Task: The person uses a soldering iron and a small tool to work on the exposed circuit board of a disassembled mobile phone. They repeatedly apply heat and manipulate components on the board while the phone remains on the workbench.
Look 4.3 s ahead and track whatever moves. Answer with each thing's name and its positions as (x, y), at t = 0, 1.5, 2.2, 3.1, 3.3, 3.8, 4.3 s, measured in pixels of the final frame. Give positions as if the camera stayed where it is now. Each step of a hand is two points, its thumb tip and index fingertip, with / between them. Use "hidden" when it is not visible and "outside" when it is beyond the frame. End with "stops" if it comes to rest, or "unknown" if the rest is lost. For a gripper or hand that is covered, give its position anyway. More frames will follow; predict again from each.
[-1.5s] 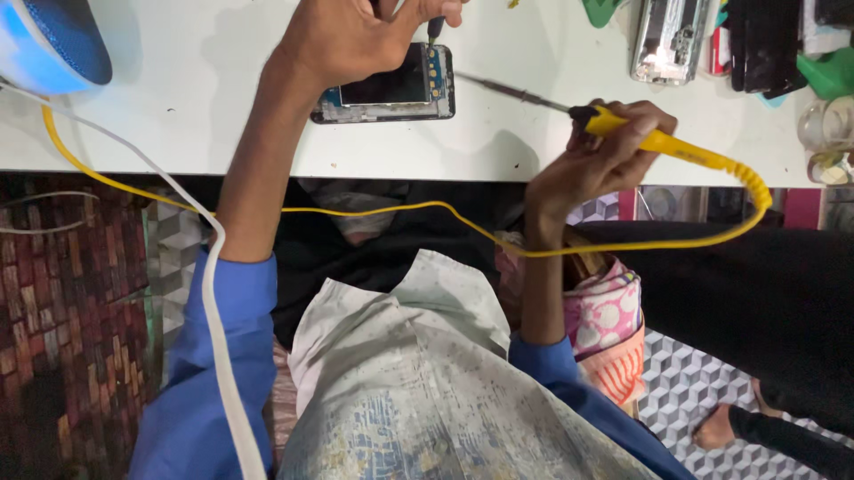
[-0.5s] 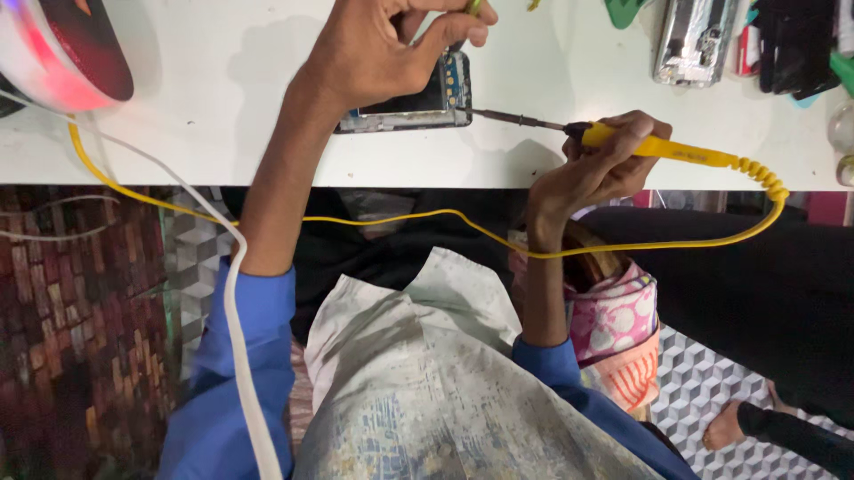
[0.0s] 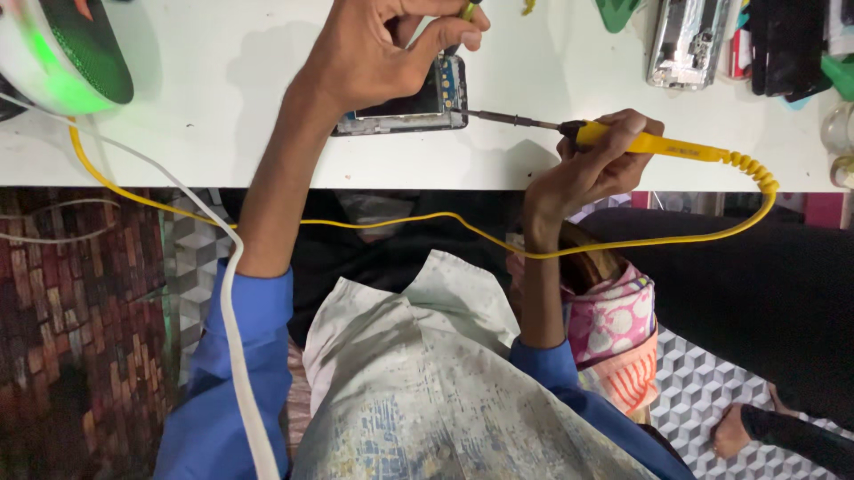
yellow soldering iron: (600, 135) (587, 135) (612, 141) (597, 146) (598, 145) (617, 147) (604, 150)
small black and yellow screwdriver: (466, 16) (459, 15) (479, 7) (469, 19) (465, 7) (261, 72) (297, 82)
left hand: (472, 32)/(472, 32) (463, 33)/(459, 37) (478, 30)/(482, 29) (472, 33)/(479, 32) (476, 25)/(479, 24) (270, 65)/(283, 51) (294, 77)/(319, 78)
right hand: (640, 125)/(607, 128) (625, 124)/(596, 123) (657, 140)/(630, 139) (643, 135)/(613, 139) (638, 135)/(609, 141) (667, 148)/(632, 149) (656, 143)/(624, 144)

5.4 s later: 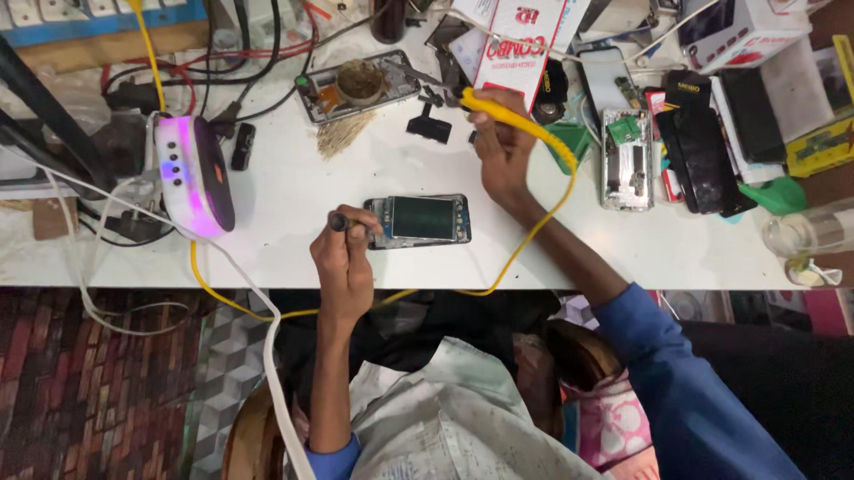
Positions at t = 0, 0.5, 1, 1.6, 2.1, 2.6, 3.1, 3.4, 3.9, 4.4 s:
yellow soldering iron: (483, 105) (438, 111) (432, 105) (441, 97) (568, 170) (590, 243) (596, 252) (591, 253) stops
small black and yellow screwdriver: (351, 225) (356, 224) (364, 225) (363, 224) (339, 225) (355, 218) (341, 233) (371, 214) (377, 218) (384, 230)
disassembled phone with exposed circuit board: (418, 220) (418, 220) (418, 220) (418, 220) (418, 220) (414, 227) (428, 229) stops
left hand: (359, 222)/(373, 226) (366, 222)/(380, 222) (370, 220)/(383, 221) (369, 219)/(381, 221) (341, 218)/(358, 220) (360, 217)/(373, 220) (355, 237)/(374, 233) (379, 214)/(394, 212) (383, 216)/(398, 218) (391, 227)/(400, 226)
right hand: (478, 118)/(480, 101) (445, 118)/(432, 109) (437, 109)/(424, 96) (448, 108)/(436, 95) (599, 183)/(580, 168) (630, 251)/(603, 241) (630, 259)/(599, 247) (625, 253)/(596, 246) (623, 257)/(595, 251) (630, 251)/(601, 256)

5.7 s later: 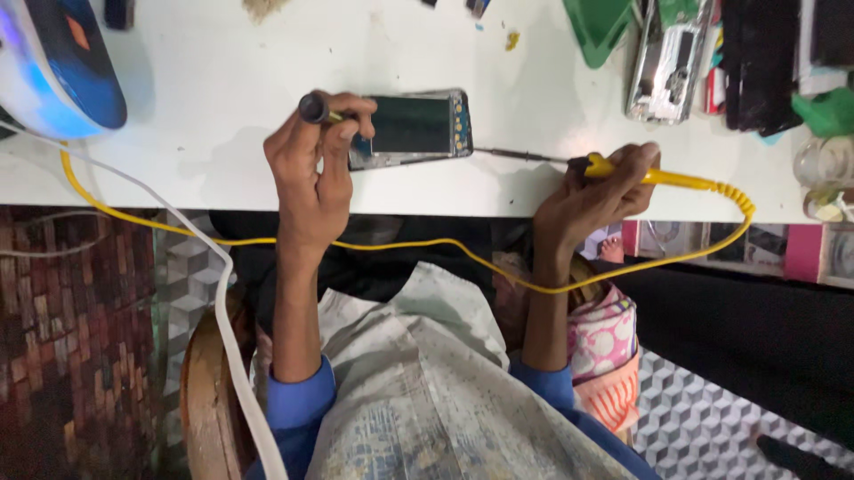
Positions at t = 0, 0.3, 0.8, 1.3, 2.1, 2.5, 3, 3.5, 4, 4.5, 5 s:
yellow soldering iron: (603, 168) (604, 171) (624, 164) (622, 162) (625, 162) (623, 156) (655, 128) outside outside outside outside
small black and yellow screwdriver: (334, 117) (324, 115) (339, 145) (344, 95) (317, 80) (339, 90) (304, 86) (259, 87) (276, 79) (396, 247) hidden
disassembled phone with exposed circuit board: (407, 128) (409, 128) (409, 123) (411, 104) (416, 105) (410, 103) (411, 109) (415, 117) stops
left hand: (347, 109)/(366, 102) (339, 112)/(363, 106) (343, 138)/(361, 130) (344, 93)/(361, 95) (331, 74)/(347, 84) (347, 92)/(365, 101) (315, 85)/(345, 91) (270, 82)/(311, 87) (282, 78)/(315, 86) (421, 207)/(424, 215) (544, 352)/(538, 353)
right hand: (656, 154)/(622, 161) (649, 155)/(620, 164) (679, 169)/(636, 159) (684, 163)/(635, 156) (680, 168)/(640, 157) (679, 167)/(636, 155) (714, 132)/(664, 118) outside outside outside outside

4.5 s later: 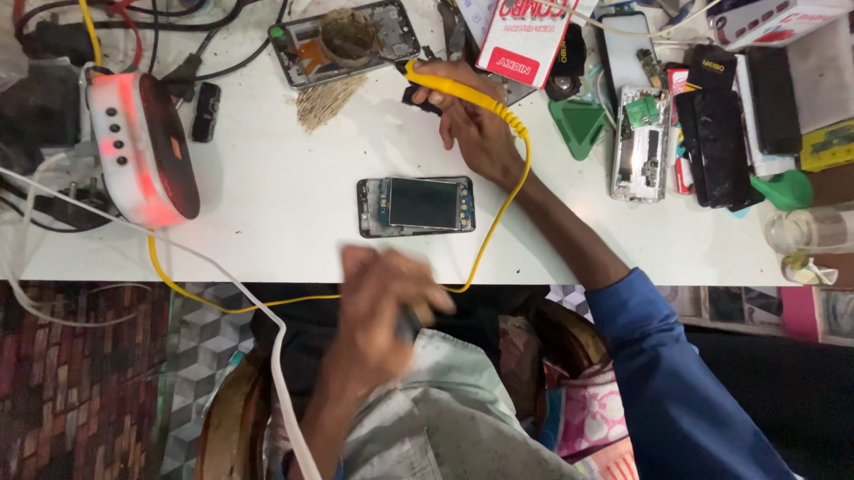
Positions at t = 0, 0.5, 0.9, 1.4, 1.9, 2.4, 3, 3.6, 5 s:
yellow soldering iron: (427, 79) (447, 83) (446, 77) (453, 80) (424, 70) (526, 62) (609, 242) (600, 249) (582, 224)
small black and yellow screwdriver: (404, 320) hidden hidden hidden hidden (408, 329) (356, 194) (358, 210) (353, 205)
left hand: (425, 286)/(428, 293) (533, 413)/(529, 414) (568, 469)/(560, 462) outside/(555, 465) (554, 474)/(542, 450) (436, 350)/(440, 327) (370, 196)/(374, 169) (376, 202)/(375, 204) (370, 201)/(382, 196)
right hand: (439, 91)/(423, 71) (454, 95)/(444, 70) (452, 85)/(441, 59) (459, 89)/(446, 60) (434, 88)/(418, 59) (561, 77)/(538, 51) (650, 257)/(616, 235) (644, 233)/(613, 239) (617, 209)/(585, 224)

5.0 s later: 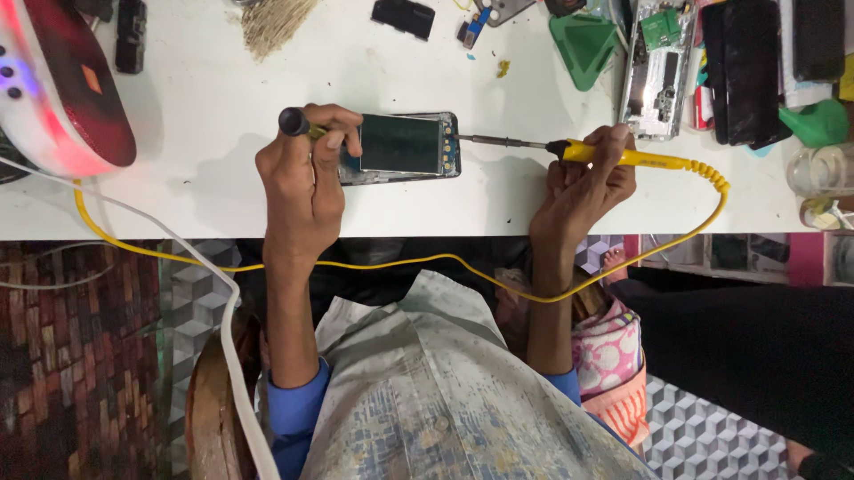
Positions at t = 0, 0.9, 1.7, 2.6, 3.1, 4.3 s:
yellow soldering iron: (584, 153) (586, 163) (591, 175) (585, 183) (581, 185) (596, 186)
small black and yellow screwdriver: (315, 131) (317, 138) (326, 151) (325, 145) stops
left hand: (334, 124)/(350, 120) (336, 127)/(351, 120) (342, 137)/(356, 138) stops
right hand: (625, 133)/(588, 154) (630, 136)/(592, 160) (615, 166)/(600, 163) (628, 179)/(593, 183) (625, 181)/(589, 181) (642, 187)/(598, 184)

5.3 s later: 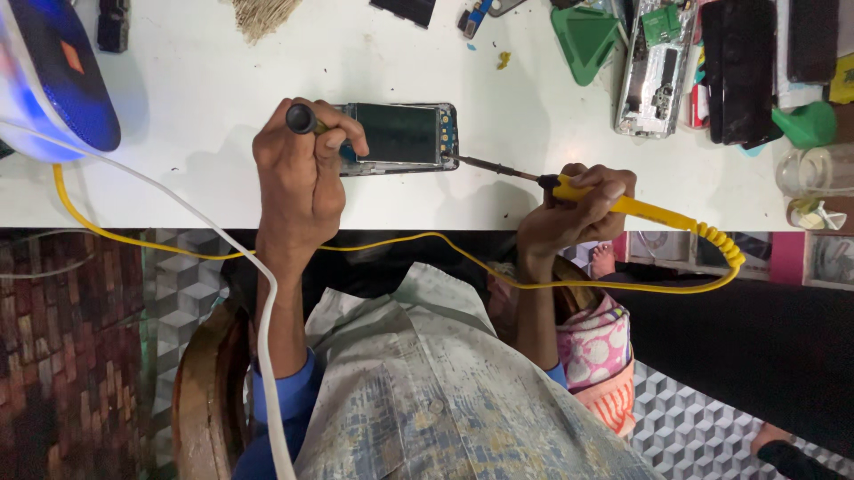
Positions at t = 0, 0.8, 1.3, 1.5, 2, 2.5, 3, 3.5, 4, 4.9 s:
yellow soldering iron: (574, 191) (571, 187) (578, 180) (577, 175) (607, 133) outside outside outside outside (575, 169)
small black and yellow screwdriver: (319, 127) (315, 119) (316, 119) (313, 118) (311, 114) (305, 110) (308, 107) (311, 108) (301, 103) (295, 95)
left hand: (335, 115)/(349, 130) (329, 112)/(348, 126) (329, 111)/(349, 125) (327, 112)/(347, 127) (324, 105)/(342, 121) (314, 100)/(335, 114) (323, 100)/(340, 117) (326, 99)/(343, 116) (319, 96)/(337, 113) (313, 89)/(326, 110)
right hand: (622, 185)/(585, 188) (613, 170)/(572, 179) (625, 165)/(584, 175) (624, 158)/(580, 171) (652, 103)/(615, 117) outside outside outside outside (625, 165)/(587, 169)

